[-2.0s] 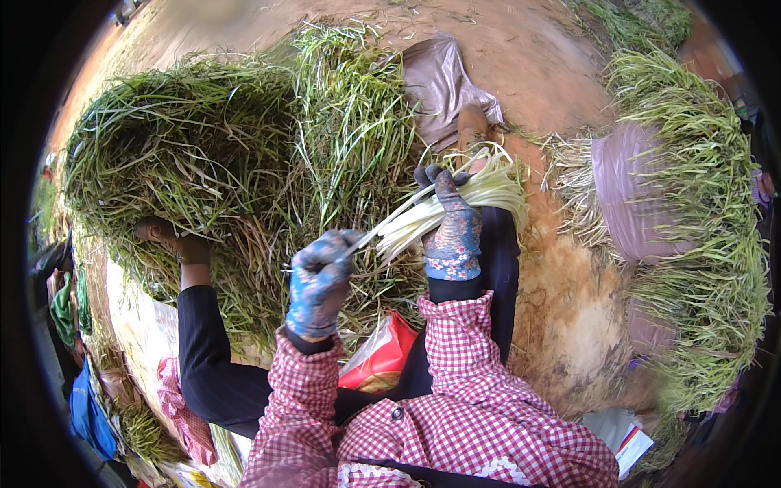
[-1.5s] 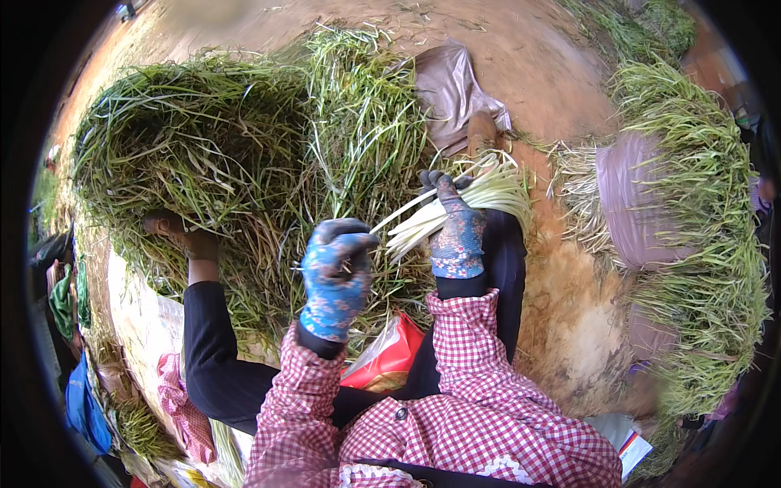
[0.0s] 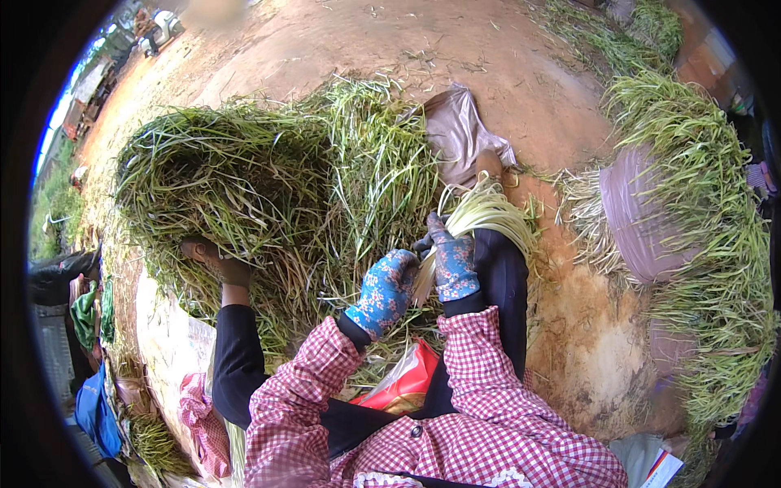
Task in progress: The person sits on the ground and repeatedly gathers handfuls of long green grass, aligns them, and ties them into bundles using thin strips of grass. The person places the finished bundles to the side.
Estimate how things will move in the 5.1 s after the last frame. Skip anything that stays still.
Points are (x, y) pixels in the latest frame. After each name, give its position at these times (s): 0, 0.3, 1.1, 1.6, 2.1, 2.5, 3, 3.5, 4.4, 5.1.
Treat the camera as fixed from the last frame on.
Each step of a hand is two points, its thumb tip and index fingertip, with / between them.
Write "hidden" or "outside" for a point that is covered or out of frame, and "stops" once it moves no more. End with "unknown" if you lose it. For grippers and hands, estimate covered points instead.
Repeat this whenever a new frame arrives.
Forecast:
bunch of pale peeled stalks: (464, 222) (458, 219) (447, 223) (438, 227) (451, 235) (448, 234) (444, 226) (435, 224) (490, 238) (466, 235)
long pale stalk: (427, 237) (424, 234) (414, 250) (409, 258) hidden hidden hidden hidden hidden hidden
long leafy stalk: hidden hidden hidden (377, 205) (350, 201) (373, 210) (326, 229) (407, 238) (407, 217) (400, 210)
left hand: (414, 270)/(416, 265) (403, 249)/(403, 241) (253, 172)/(243, 161) (367, 248)/(362, 249) (337, 269)/(336, 250) (360, 260)/(357, 253) (312, 288)/(304, 279) (399, 265)/(394, 256) (203, 244)/(197, 240) (346, 264)/(351, 250)
right hand: (431, 216)/(433, 228) (426, 218)/(428, 235) (416, 226)/(417, 215) (412, 234)/(413, 228) (442, 236)/(443, 224) (425, 245)/(427, 228) (405, 236)/(417, 228) (396, 248)/(406, 241) (491, 206)/(499, 205) (458, 213)/(468, 203)

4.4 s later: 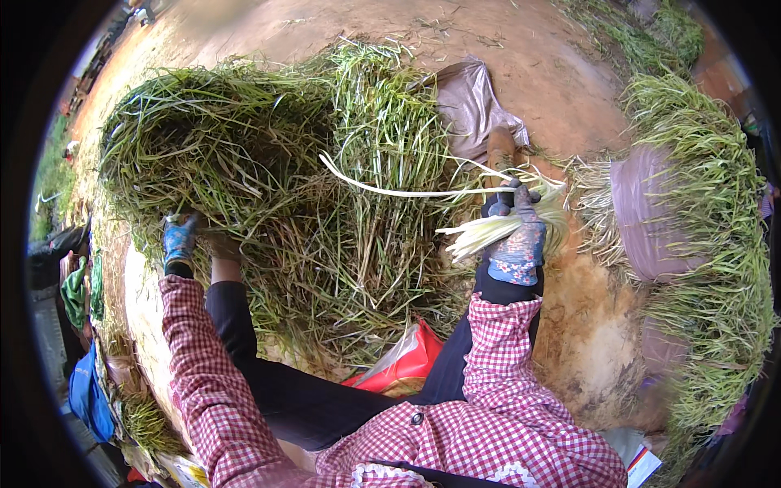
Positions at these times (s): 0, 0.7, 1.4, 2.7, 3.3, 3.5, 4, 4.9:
bunch of pale peeled stalks: (510, 224) (486, 220) (485, 226) (465, 207) (464, 206) (489, 217) (475, 213) (515, 231)
long leafy stalk: hidden hidden (355, 173) (421, 214) (429, 209) (415, 216) (440, 209) (419, 215)
left hand: (192, 216)/(185, 212) (352, 242)/(357, 226) (379, 217)/(374, 213) (397, 252)/(397, 238) (387, 236)/(389, 232) (323, 244)/(323, 243) (392, 229)/(401, 200) (259, 245)/(254, 240)
right hand: (514, 190)/(522, 190) (481, 195)/(491, 185) (518, 205)/(497, 178) (420, 227)/(429, 204) (418, 222)/(425, 211) (454, 203)/(464, 198) (441, 215)/(444, 200) (537, 204)/(539, 194)

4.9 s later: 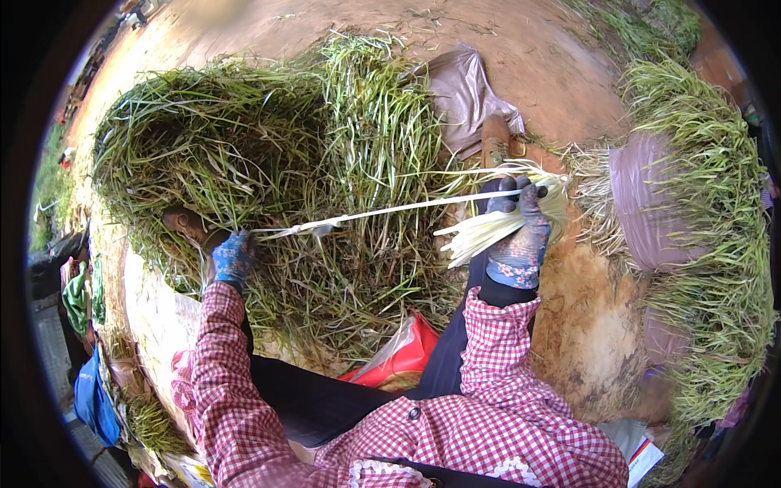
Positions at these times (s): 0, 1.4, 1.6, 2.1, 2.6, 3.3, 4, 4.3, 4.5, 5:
bunch of pale peeled stalks: (508, 221) (460, 204) (477, 208) (476, 209) (478, 216) (476, 208) (471, 205) (585, 235) (520, 226) (544, 242)
long leafy stalk: (409, 206) (418, 221) (437, 210) hidden hidden hidden hidden hidden hidden hidden
long leafy stalk: hidden hidden hidden hidden hidden hidden hidden hidden (375, 167) (328, 178)
left hand: (252, 242)/(247, 238) (383, 272)/(383, 262) (354, 321)/(360, 304) (401, 219)/(416, 209) (406, 232)/(404, 211) (420, 235)/(417, 223) (356, 188)/(361, 184) (335, 183)/(330, 183) (393, 201)/(383, 197) (338, 225)/(331, 215)
right hand: (530, 192)/(532, 182) (441, 190)/(448, 184) (463, 186)/(461, 181) (473, 184)/(483, 167) (499, 200)/(496, 184) (481, 195)/(475, 181) (461, 198)/(454, 191) (623, 244)/(608, 186) (574, 227)/(561, 173) (565, 271)/(566, 234)

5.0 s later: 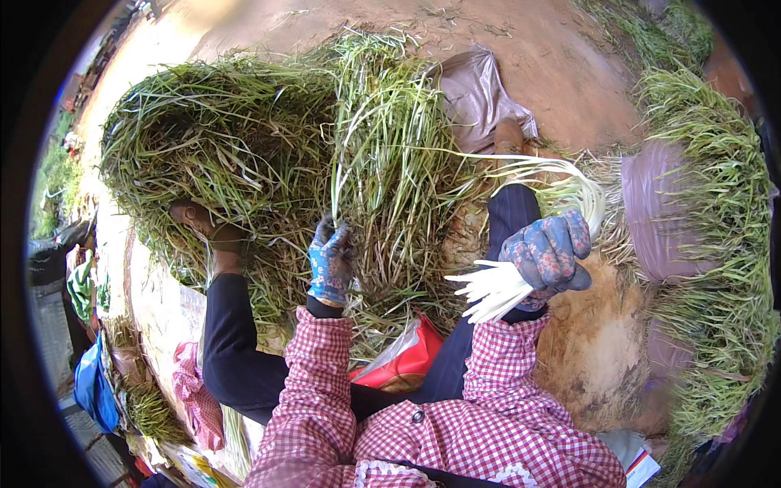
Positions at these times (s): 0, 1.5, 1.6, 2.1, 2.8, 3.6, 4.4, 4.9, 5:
bunch of pale peeled stalks: (555, 254) (461, 196) (456, 195) (460, 194) (501, 210) (469, 195) (494, 205) (536, 222) (536, 222)
long leafy stalk: (338, 177) (414, 188) (416, 189) (418, 200) (406, 227) (426, 174) (455, 202) (445, 243) (446, 245)
left hand: (346, 225)/(340, 214) (399, 222)/(398, 212) (402, 219)/(401, 206) (345, 195)/(353, 182) (278, 275)/(262, 261) (420, 187)/(431, 181) (402, 255)/(402, 257) (295, 313)/(293, 311) (294, 309)/(291, 308)
right hand: (575, 284)/(577, 247) (404, 224)/(414, 213) (402, 229)/(411, 217) (406, 220)/(419, 210) (471, 192)/(487, 189) (427, 218)/(436, 195) (464, 196)/(474, 191) (567, 206)/(560, 191) (568, 204)/(560, 190)

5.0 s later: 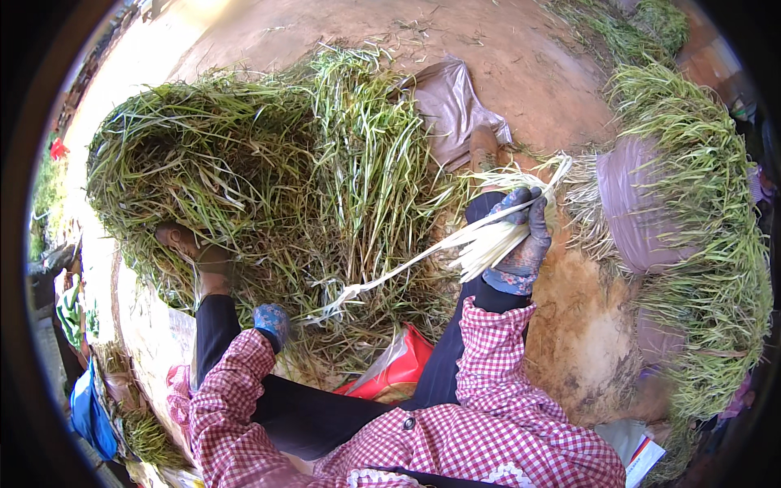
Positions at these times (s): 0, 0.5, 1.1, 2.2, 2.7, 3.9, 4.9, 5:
bunch of pale peeled stalks: (512, 224) (517, 227) (469, 212) (453, 225) (455, 219) (449, 209) (471, 220) (468, 220)
long leafy stalk: (427, 254) (471, 239) (438, 221) hidden hidden hidden hidden hidden
long leafy stalk: hidden hidden hidden (332, 189) (351, 185) (413, 185) (418, 227) (414, 225)
left hand: (282, 327)/(280, 326) (403, 292)/(408, 263) (414, 230)/(414, 220) (307, 257)/(298, 238) (342, 248)/(343, 238) (389, 222)/(388, 209) (358, 285)/(364, 288) (352, 285)/(355, 287)
right hand: (542, 205)/(534, 193) (545, 206)/(536, 192) (441, 201)/(447, 193) (467, 206)/(461, 199) (436, 215)/(442, 202) (407, 212)/(420, 212) (448, 200)/(460, 198) (447, 198)/(458, 197)

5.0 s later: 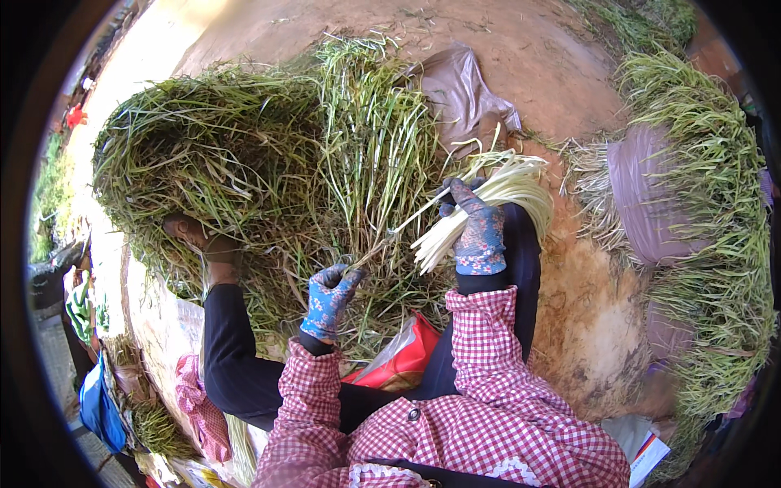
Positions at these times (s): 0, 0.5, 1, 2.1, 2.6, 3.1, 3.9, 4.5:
bunch of pale peeled stalks: (476, 206) (466, 201) (464, 200) (482, 209) (444, 208) (426, 200) (439, 198) (451, 196)
long leafy stalk: (421, 211) (438, 198) (438, 194) (439, 209) (402, 184) hidden hidden hidden
long leafy stalk: hidden hidden hidden hidden hidden (342, 173) (410, 179) (406, 202)
left hand: (358, 272)/(362, 274) (398, 251)/(394, 226) (407, 226)/(404, 218) (292, 298)/(292, 272) (358, 236)/(362, 224) (349, 202)/(344, 202) (381, 233)/(376, 224) (302, 234)/(294, 226)
right hand: (454, 184)/(465, 182) (429, 198)/(443, 187) (425, 199)/(442, 192) (480, 184)/(496, 178) (422, 194)/(438, 180) (407, 194)/(415, 183) (396, 217)/(408, 202) (416, 195)/(423, 187)

